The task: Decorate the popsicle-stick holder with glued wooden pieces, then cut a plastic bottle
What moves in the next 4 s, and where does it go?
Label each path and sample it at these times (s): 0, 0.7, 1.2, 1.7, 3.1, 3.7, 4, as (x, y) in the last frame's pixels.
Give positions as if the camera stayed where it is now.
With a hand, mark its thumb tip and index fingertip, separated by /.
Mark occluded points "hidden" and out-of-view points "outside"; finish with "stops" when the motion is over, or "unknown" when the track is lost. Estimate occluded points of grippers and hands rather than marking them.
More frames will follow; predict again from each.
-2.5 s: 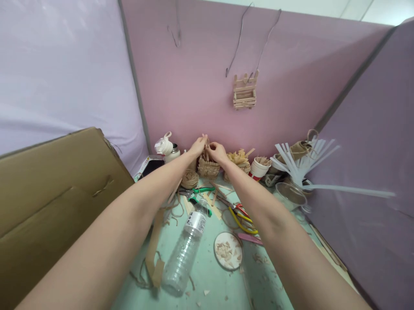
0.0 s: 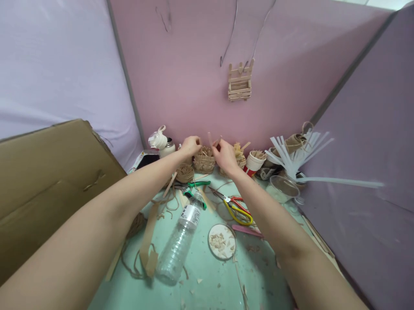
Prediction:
bundle of long popsicle sticks: (115, 260) (115, 260) (115, 260) (115, 260) (115, 260) (115, 260) (112, 248)
left hand: (199, 147)/(201, 147) (190, 153)/(193, 152) (176, 175)/(179, 169) (175, 176)/(177, 171) (164, 174)/(165, 174) (146, 184)/(144, 182) (119, 256)/(112, 246)
right hand: (214, 147)/(211, 148) (202, 177)/(200, 178) (210, 165)/(208, 167) (208, 149)/(207, 143) (168, 189)/(168, 188) (210, 150)/(209, 150) (202, 154)/(201, 151)

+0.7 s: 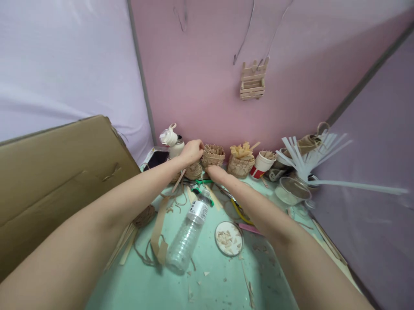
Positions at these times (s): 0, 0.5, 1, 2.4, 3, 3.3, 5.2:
bundle of long popsicle sticks: (126, 243) (126, 243) (126, 243) (126, 243) (126, 243) (125, 235) (111, 234)
left hand: (200, 149)/(202, 149) (185, 170)/(188, 165) (184, 172)/(186, 167) (174, 169)/(174, 170) (158, 177)/(155, 175) (133, 242)/(126, 232) (122, 232)/(118, 227)
right hand: (210, 174)/(208, 174) (218, 163)/(217, 164) (217, 146)/(216, 140) (177, 183)/(177, 183) (219, 147)/(218, 148) (212, 151)/(211, 148) (181, 234)/(177, 226)

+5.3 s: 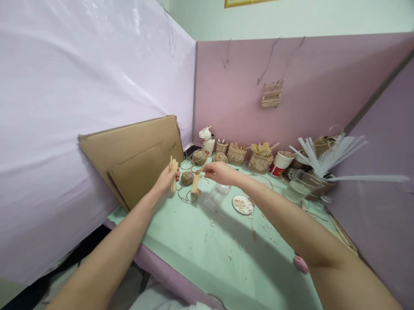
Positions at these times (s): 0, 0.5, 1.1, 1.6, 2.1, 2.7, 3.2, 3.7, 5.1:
clear plastic bottle: (215, 197) (215, 197) (215, 197) (215, 197) (215, 197) (215, 197) (224, 198) (225, 198) (212, 189)
bundle of long popsicle sticks: (173, 173) (173, 182) (205, 167) (265, 129) (263, 137) (261, 145) stops
small bunch of popsicle sticks: hidden hidden hidden (218, 174) (218, 174) (218, 174) (218, 174) (216, 172) (237, 176)
left hand: (179, 173)/(178, 170) (183, 185)/(179, 186) (212, 174)/(210, 173) (215, 168)/(215, 163) (208, 167)/(209, 163) (215, 177)/(215, 174) (217, 200)/(226, 187) (219, 201)/(225, 187) (212, 186)/(210, 181)
right hand: (206, 175)/(203, 174) (184, 183)/(172, 167) (198, 172)/(199, 171) (267, 122)/(270, 124) unknown

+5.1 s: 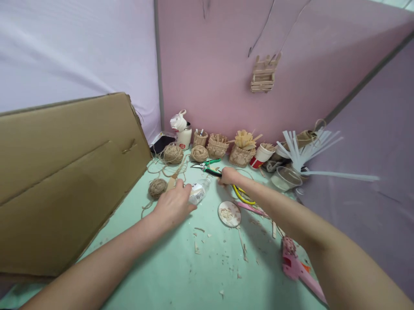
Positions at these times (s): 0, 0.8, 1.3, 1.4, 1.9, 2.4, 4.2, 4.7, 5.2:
clear plastic bottle: (192, 197) (188, 215) stops
small bunch of popsicle sticks: (220, 178) (221, 172) (233, 159) (234, 160) (259, 130) (257, 132) (249, 139) stops
few flat wooden sticks: hidden (295, 225) (295, 225) (295, 225) (295, 225) (295, 225) (314, 224) (313, 220) (317, 222)
left hand: (193, 203)/(189, 193) (228, 166)/(227, 172) (240, 164)/(231, 170) (243, 167)/(235, 173) (228, 160)/(223, 154) unknown
right hand: (222, 185)/(222, 183) (228, 185)/(234, 187) (226, 159)/(225, 159) (227, 159)/(228, 159) (262, 120)/(262, 123) (257, 125)/(257, 127) (316, 245)/(315, 243) (323, 242)/(319, 234) (322, 241)/(317, 234)

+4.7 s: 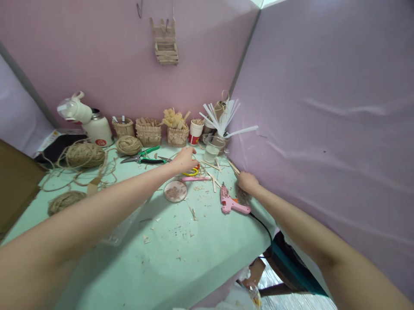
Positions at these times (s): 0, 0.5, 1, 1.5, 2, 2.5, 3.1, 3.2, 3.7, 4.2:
few flat wooden sticks: (235, 170) (237, 170) (231, 159) (155, 129) (146, 112) (148, 114) (149, 118) (149, 118) (149, 118) hidden
bunch of thin wooden offcuts: (214, 181) (214, 181) (214, 181) (214, 181) (214, 181) (214, 181) (214, 181) (216, 181) (214, 180) (194, 162)
left hand: (196, 162)/(195, 154) (194, 168)/(194, 161) (202, 173)/(200, 169) (158, 124)/(155, 125) (149, 110)/(148, 111) (162, 107)/(161, 103) (207, 175)/(210, 175) (212, 177)/(214, 179) (207, 173)/(209, 176) (191, 159)/(191, 160)
right hand: (243, 182)/(241, 178) (242, 181)/(240, 178) (236, 167)/(236, 171) (163, 142)/(169, 143) (209, 141)/(209, 141) unknown

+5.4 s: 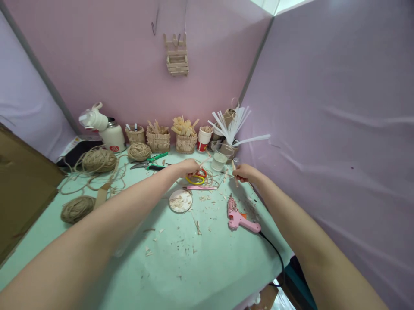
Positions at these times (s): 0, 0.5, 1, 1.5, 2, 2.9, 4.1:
clear plastic bottle: (133, 232) (133, 232) (133, 232) (133, 232) (133, 232) (133, 232) (127, 210)
bunch of thin wooden offcuts: (197, 171) (191, 163) (190, 164) (186, 170) (168, 158) (159, 130) (148, 142)
left hand: (202, 170)/(200, 173) (193, 169)/(194, 168) (194, 167)/(194, 167) (185, 160)/(194, 168) (172, 157)/(173, 160) (136, 153)/(134, 155) (135, 194)/(121, 181)

